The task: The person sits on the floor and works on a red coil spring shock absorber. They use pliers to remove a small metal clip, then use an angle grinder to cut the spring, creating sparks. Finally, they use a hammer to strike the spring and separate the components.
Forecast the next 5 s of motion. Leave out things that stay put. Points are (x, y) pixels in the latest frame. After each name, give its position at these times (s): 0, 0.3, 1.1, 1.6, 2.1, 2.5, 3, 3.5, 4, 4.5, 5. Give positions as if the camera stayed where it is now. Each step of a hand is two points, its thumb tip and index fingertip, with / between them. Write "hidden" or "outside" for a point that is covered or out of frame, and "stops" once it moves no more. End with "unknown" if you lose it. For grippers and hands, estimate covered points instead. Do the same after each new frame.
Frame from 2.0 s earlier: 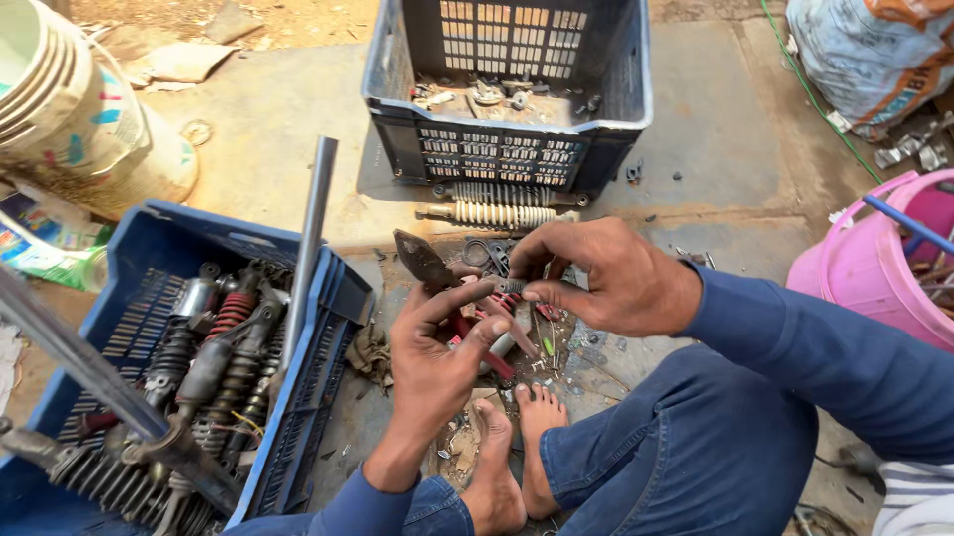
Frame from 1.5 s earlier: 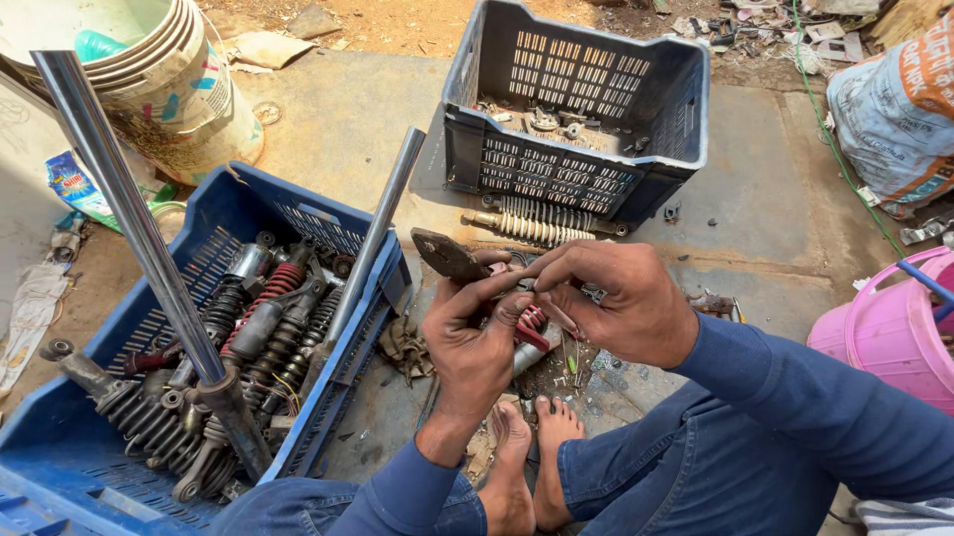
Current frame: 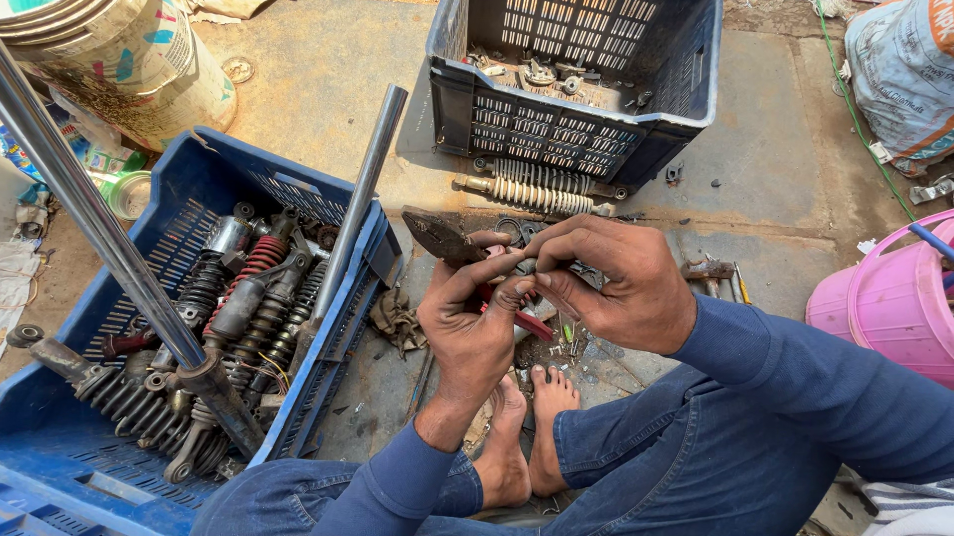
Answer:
pliers with red and pink handles: (465, 253) (464, 255) (464, 266) (464, 260) (475, 251) (479, 255) (475, 255) (475, 254) (483, 254) stops
left hand: (532, 281)/(521, 255) (529, 282)/(519, 259) (529, 282)/(519, 267) (534, 285)/(522, 267) (537, 287)/(533, 264) (539, 290)/(532, 267) (518, 277)/(516, 259) (513, 277)/(514, 262) (520, 278)/(524, 264) (524, 279)/(526, 261) (532, 280)/(533, 262)

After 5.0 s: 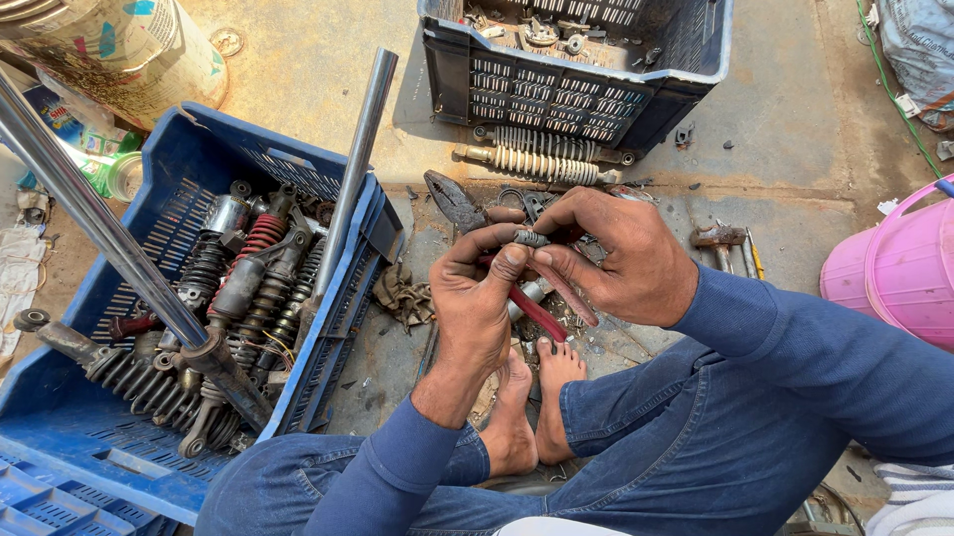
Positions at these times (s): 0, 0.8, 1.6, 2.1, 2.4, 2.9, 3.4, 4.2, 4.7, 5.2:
pliers with red and pink handles: (474, 223) (476, 221) (476, 220) (402, 256) (398, 268) (397, 333) (410, 353) (432, 295) (484, 214) (616, 236)
small grey metal spring clip: (531, 238) (534, 234) (535, 233) (763, 191) (783, 371) (782, 401) hidden hidden hidden hidden
left hand: (520, 250)/(522, 232) (522, 246)/(523, 226) (521, 244)/(526, 225) (459, 252)/(453, 230) (462, 269)/(436, 233) (447, 325)/(440, 316) (474, 334)/(467, 324) (491, 304)/(464, 258) (515, 269)/(463, 209) (411, 329)/(400, 285)
right hand: (538, 259)/(543, 230) (550, 237)/(548, 227) (540, 253)/(554, 226) (759, 211)/(783, 195) (785, 377)/(788, 368) (781, 403)/(785, 394) (804, 363)/(809, 358) (814, 219)/(815, 207) (532, 303)/(500, 271) (617, 260)/(620, 260)

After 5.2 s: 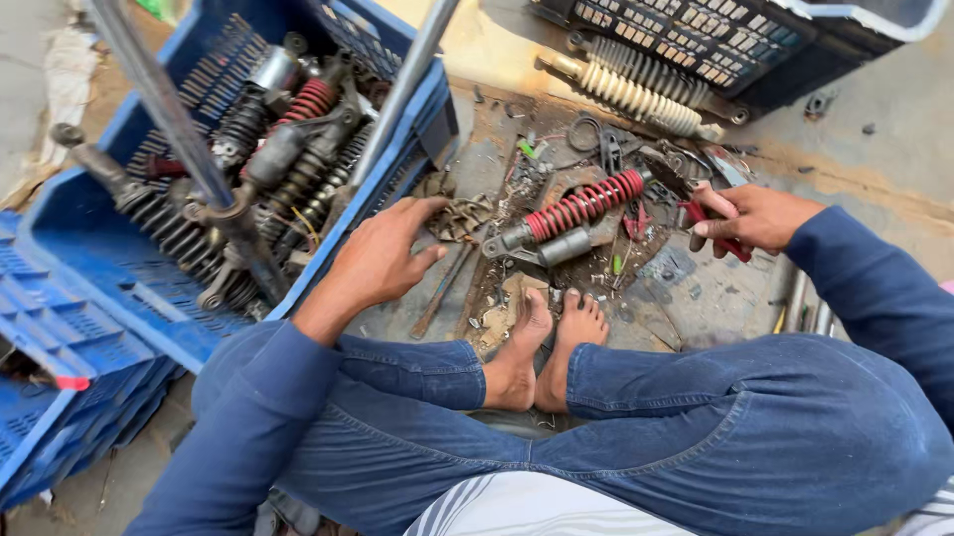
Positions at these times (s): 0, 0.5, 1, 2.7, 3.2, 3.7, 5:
pliers with red and pink handles: (695, 199) (723, 298) (748, 317) hidden (769, 292) stops
red coil spring shock absorber: (581, 207) (581, 207) (581, 207) (581, 207) (581, 207) (597, 210) (641, 232)
left hand: (445, 254)/(444, 202) (497, 343)/(513, 306) (602, 397)/(613, 364) outside (521, 294)/(510, 238) (544, 276)/(526, 228) (552, 280)/(566, 307)
right hand: (694, 233)/(696, 234) (703, 314)/(724, 317) (728, 320)/(779, 335) unknown

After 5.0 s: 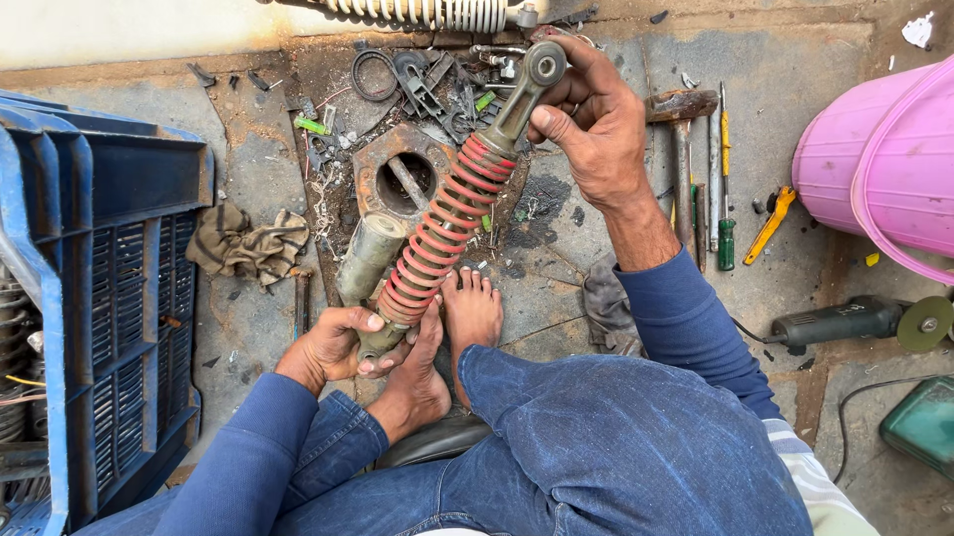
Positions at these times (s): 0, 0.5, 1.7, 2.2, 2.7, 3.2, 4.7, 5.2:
red coil spring shock absorber: (447, 226) (443, 235) (392, 225) (395, 224) (398, 197) stops
left hand: (373, 318)/(411, 332) (376, 330)/(409, 339) (315, 351)/(280, 299) (343, 290)/(361, 297) (347, 262)/(354, 252) (353, 263)/(348, 246) (337, 260)/(344, 251) (327, 257)/(312, 242)
right hand: (532, 113)/(549, 41) (530, 120)/(543, 51) (500, 161)/(536, 65) (450, 128)/(469, 88) (458, 93)/(463, 66) (470, 99)/(486, 51) (509, 156)/(513, 142) (510, 148)/(514, 134)

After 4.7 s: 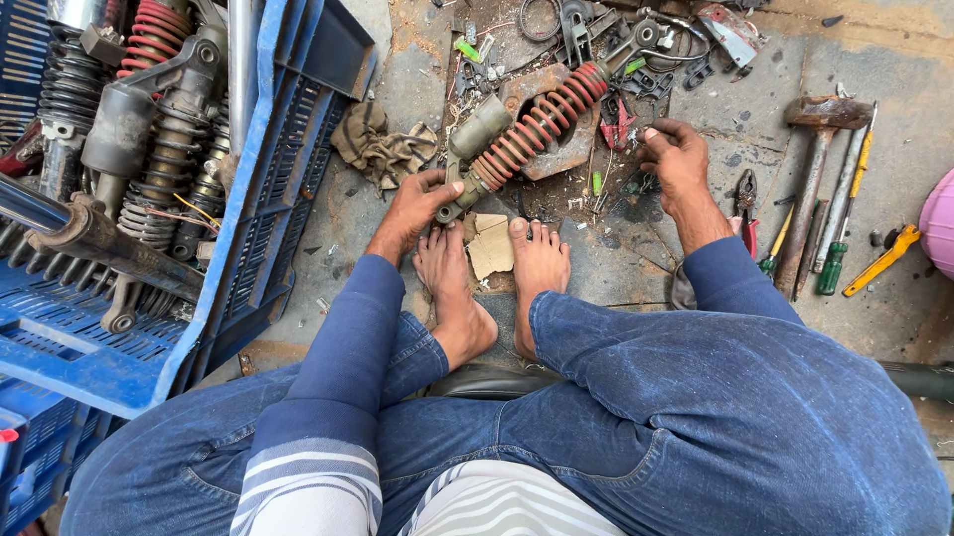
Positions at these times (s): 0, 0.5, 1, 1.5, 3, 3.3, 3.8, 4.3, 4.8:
left hand: (469, 177)/(471, 173) (462, 170)/(446, 157) (449, 191)/(464, 168) (473, 200)/(470, 177) (489, 199)/(463, 159) (489, 197)/(455, 152) stops
right hand: (646, 124)/(651, 113) (656, 113)/(660, 103) (678, 113)/(678, 104) (679, 130)/(680, 118) (665, 175)/(671, 163) (676, 177)/(682, 165) (671, 180)/(677, 168) stops

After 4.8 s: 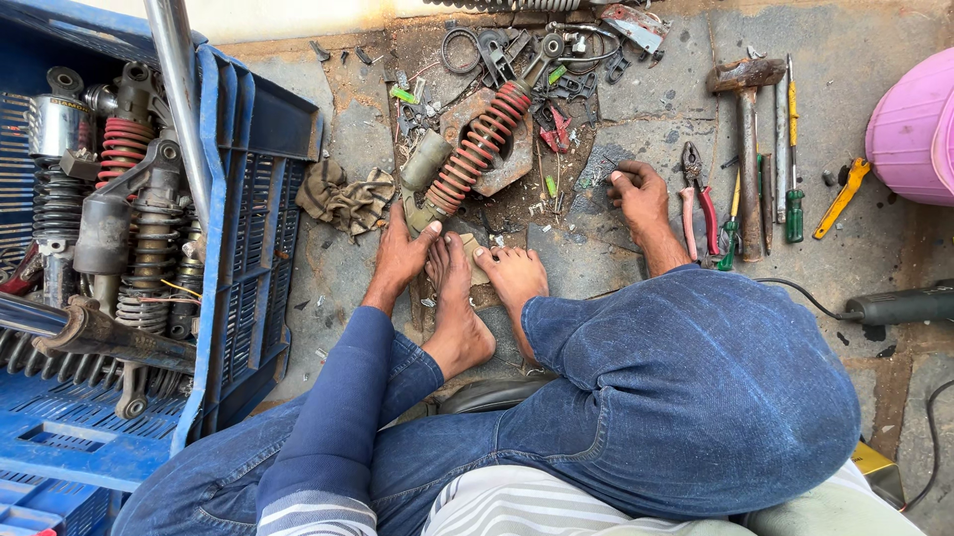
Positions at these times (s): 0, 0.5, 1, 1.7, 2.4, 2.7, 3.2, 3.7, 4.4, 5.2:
left hand: (442, 219)/(404, 188) (442, 220)/(404, 189) (441, 220)/(405, 190) (441, 220)/(403, 192) (441, 222)/(406, 196) (443, 228)/(405, 194) (445, 229)/(411, 195) (443, 231)/(411, 202) (442, 233)/(411, 205) (436, 240)/(410, 214)
right hand: (610, 168)/(615, 155) (609, 169)/(613, 157) (608, 170)/(613, 158) (608, 170)/(612, 158) (609, 171)/(613, 159) (609, 172)/(613, 161) (609, 168)/(614, 156) (608, 172)/(612, 160) (608, 174)/(612, 162) (763, 331)/(781, 303)

